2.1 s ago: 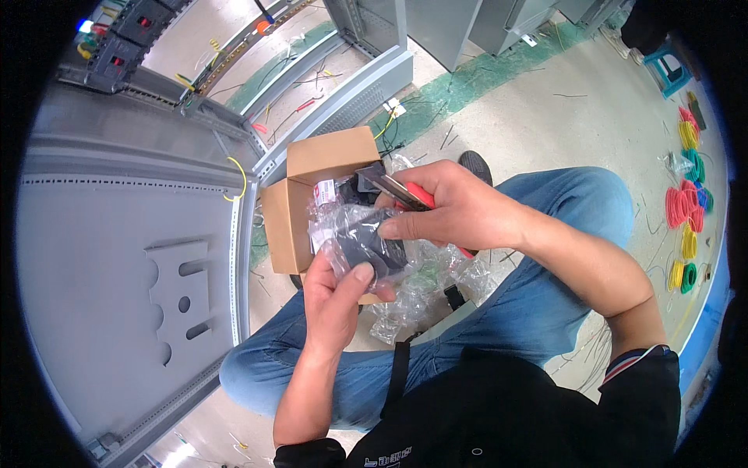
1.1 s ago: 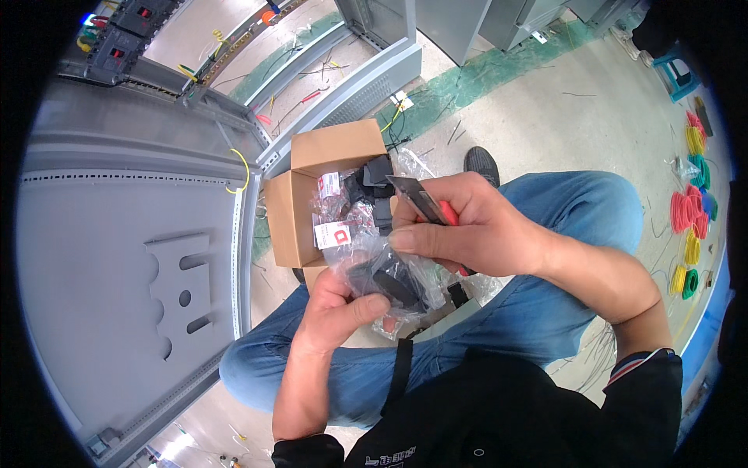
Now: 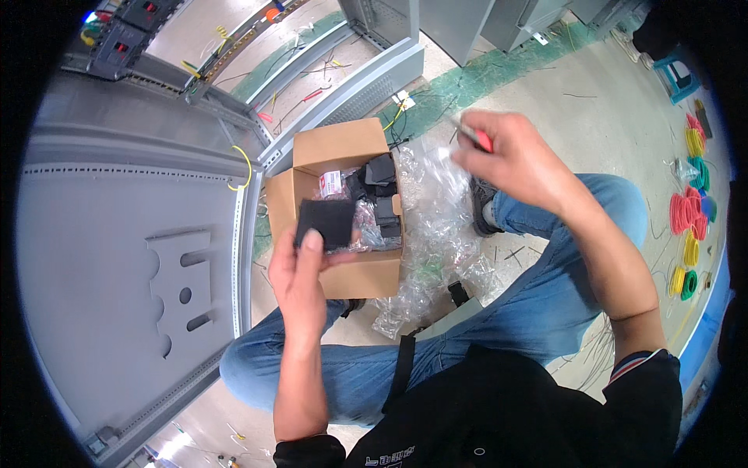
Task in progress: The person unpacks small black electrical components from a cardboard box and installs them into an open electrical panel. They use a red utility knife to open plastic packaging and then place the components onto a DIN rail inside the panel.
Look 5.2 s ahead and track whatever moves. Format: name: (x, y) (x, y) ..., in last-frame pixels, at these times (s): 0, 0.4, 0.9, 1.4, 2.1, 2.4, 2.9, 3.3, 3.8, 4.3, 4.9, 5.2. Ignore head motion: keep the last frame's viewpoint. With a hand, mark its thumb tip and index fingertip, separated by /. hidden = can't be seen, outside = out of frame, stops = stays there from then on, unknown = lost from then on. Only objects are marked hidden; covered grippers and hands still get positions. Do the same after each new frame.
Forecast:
red utility knife: (475, 136) (465, 221) (455, 244) (450, 250) (445, 250) (430, 234) (423, 221) (414, 218) (383, 220) (427, 181) (415, 220) (419, 204)
black plastic plates: (326, 222) (362, 223) hidden hidden hidden hidden hidden hidden hidden hidden hidden hidden
clear plastic bag: hidden hidden hidden hidden (327, 231) (304, 216) (302, 224) (321, 207) (357, 203) (356, 209) (381, 276) (379, 225)
black plastic plates: hidden hidden hidden hidden (325, 233) (303, 220) (302, 229) (322, 213) (365, 214) (362, 222) (397, 287) (392, 242)
left hand: (313, 231)/(324, 213) (359, 225)/(360, 226) (376, 233)/(367, 233) (351, 238)/(339, 222) (317, 232)/(318, 225) (297, 220)/(300, 217) (289, 230)/(293, 226) (307, 218)/(311, 202) (360, 236)/(366, 228) (341, 241)/(346, 231) (398, 309)/(399, 267) (385, 249)/(382, 217)
right hand: (459, 158)/(480, 149) (478, 238)/(478, 218) (474, 250)/(472, 234) (478, 249)/(465, 236) (473, 250)/(460, 238) (453, 245)/(441, 228) (430, 233)/(417, 214) (416, 236)/(404, 209) (407, 233)/(412, 219) (408, 213)/(418, 190) (394, 249)/(404, 246) (397, 230)/(406, 229)

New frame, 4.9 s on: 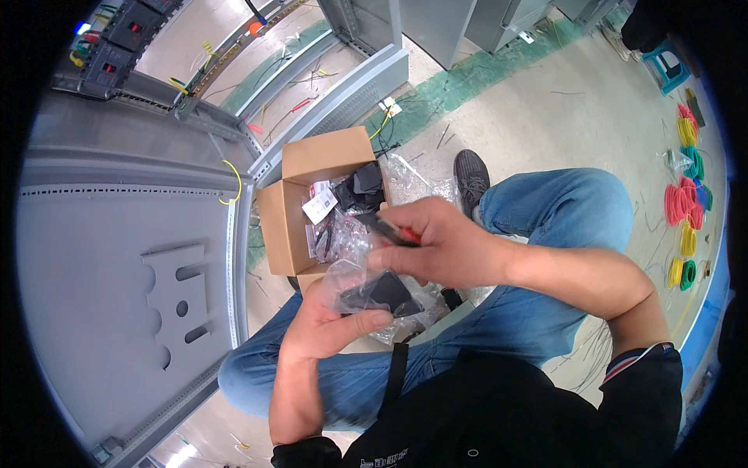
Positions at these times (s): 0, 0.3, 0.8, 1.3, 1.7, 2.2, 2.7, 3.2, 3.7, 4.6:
red utility knife: (395, 230) (398, 214) (410, 231) (473, 124) (463, 225) (456, 241) (440, 259) (433, 255) (431, 254) (381, 188)
clear plastic bag: (365, 287) (362, 236) (368, 236) (434, 174) hidden hidden hidden hidden hidden hidden
black plastic plates: (381, 296) (375, 253) (370, 255) (450, 304) (323, 224) (378, 225) hidden hidden hidden hidden
left hand: (383, 317)/(383, 276) (370, 260)/(366, 228) (374, 258)/(383, 243) (425, 309)/(427, 288) (321, 229)/(327, 235) (375, 229)/(370, 236) (368, 206)/(362, 210) (349, 258)/(343, 256) (349, 255)/(351, 245) (250, 240)/(236, 218)
right hand: (375, 260)/(385, 256) (378, 241)/(388, 240) (389, 232)/(396, 221) (455, 147)/(465, 145) (462, 243)/(453, 225) (455, 248)/(447, 228) (447, 253)/(436, 234) (437, 250)/(425, 231) (438, 247)/(426, 232) (381, 209)/(356, 183)

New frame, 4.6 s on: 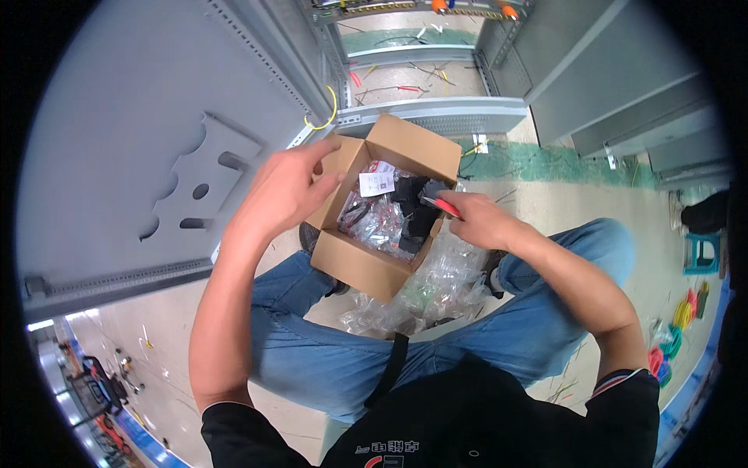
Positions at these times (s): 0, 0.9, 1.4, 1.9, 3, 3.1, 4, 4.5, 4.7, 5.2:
red utility knife: (444, 206) (367, 230) stops
stack of black plastic plates: hidden hidden hidden hidden hidden (408, 156) (313, 120) (307, 112) (316, 122) (304, 130)
left hand: (338, 177)/(331, 147) (357, 189)/(344, 166) (362, 198)/(353, 178) (352, 195)/(344, 178) (371, 158)/(355, 133) (364, 126)/(334, 102) (302, 90)/(326, 76) (294, 81)/(334, 76) (319, 82)/(342, 85) (298, 85)/(331, 91)
right hand: (452, 227)/(441, 191) (439, 189)/(419, 184) (413, 206)/(410, 204) (412, 217)/(409, 215) (435, 190)/(426, 184) (416, 165)/(409, 150) (328, 147)/(303, 94) (332, 112)/(323, 75) (333, 121)/(320, 82) (325, 131)/(303, 83)

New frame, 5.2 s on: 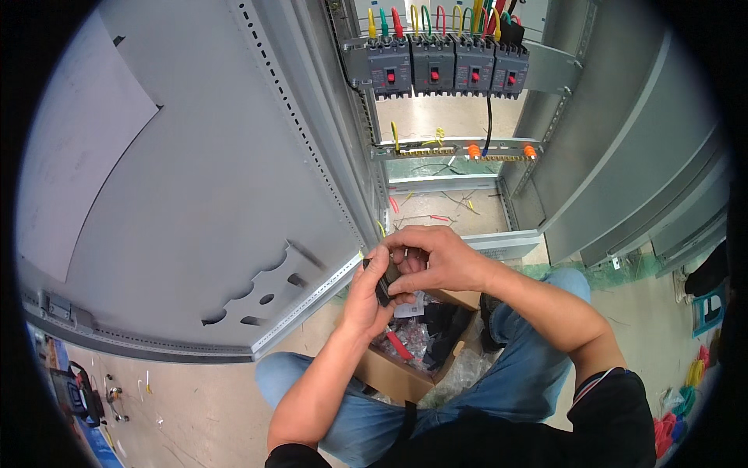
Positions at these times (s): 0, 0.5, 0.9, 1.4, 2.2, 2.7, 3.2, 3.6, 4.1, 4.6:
stack of black plastic plates: (380, 284) (382, 286) (381, 284) (394, 282) (388, 286) (392, 289) (397, 289) (395, 291) (402, 292) (389, 278)
black square barrier plate: hidden (401, 259) (398, 258) (524, 57) (493, 44) (492, 42) (486, 32) (479, 27) stops
left hand: (378, 247)/(399, 252) (386, 257)/(391, 257) (383, 256)/(387, 255) (389, 247)/(405, 259) (386, 257)/(404, 259) (392, 258)/(409, 260) (399, 256)/(415, 261) (398, 257)/(413, 260) (402, 259)/(418, 261) (378, 244)/(397, 233)
right hand: (397, 289)/(383, 247) (414, 276)/(400, 238) (419, 273)/(411, 258) (526, 59)/(528, 54) (496, 40)/(497, 36) (496, 38)/(499, 36) (489, 17)/(502, 12) outside outside (407, 283)/(384, 239)

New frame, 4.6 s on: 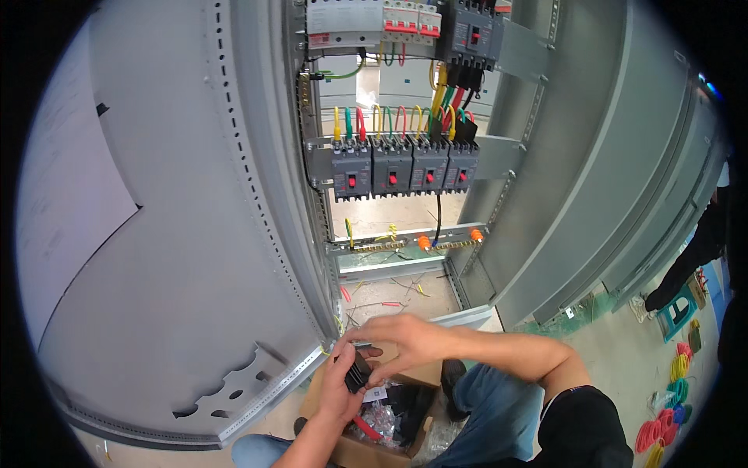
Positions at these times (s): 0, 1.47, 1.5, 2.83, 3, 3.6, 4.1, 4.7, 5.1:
black square barrier plate: hidden (364, 351) (364, 353) (430, 133) (427, 131) (422, 122) (423, 130) stops
left hand: (344, 345)/(358, 331) (355, 355)/(354, 358) (357, 355)/(356, 359) (359, 345)/(368, 349) (354, 346)/(363, 351) (353, 351)/(362, 356) (341, 343)/(355, 340) (336, 344)/(364, 346) (337, 341)/(365, 342)
right hand: (377, 379)/(351, 340) (374, 370)/(361, 341) (375, 371)/(362, 345) (427, 143)/(436, 140) (420, 139)/(436, 134) (403, 103)/(420, 86) (351, 222)/(357, 185) (369, 382)/(344, 351) (364, 367)/(349, 347)

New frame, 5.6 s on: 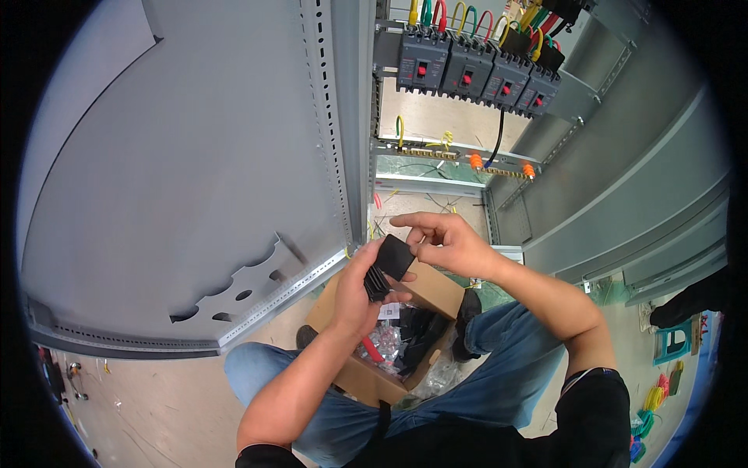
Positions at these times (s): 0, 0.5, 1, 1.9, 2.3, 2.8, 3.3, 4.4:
black square barrier plate: (395, 256) (390, 240) (388, 248) (493, 43) (482, 28) stops
left hand: (372, 242)/(395, 246) (375, 248)/(379, 252) (382, 251)/(384, 260) (380, 249)/(392, 258) (385, 251)/(397, 258) (383, 253)/(396, 262) (375, 247)/(390, 245) (375, 249)/(383, 252)
right hand: (415, 253)/(391, 229) (418, 231)/(404, 205) (408, 265)/(398, 244) (488, 46)/(500, 43) (530, 8)/outside outside (448, 56)/(459, 35) (417, 227)/(411, 244)

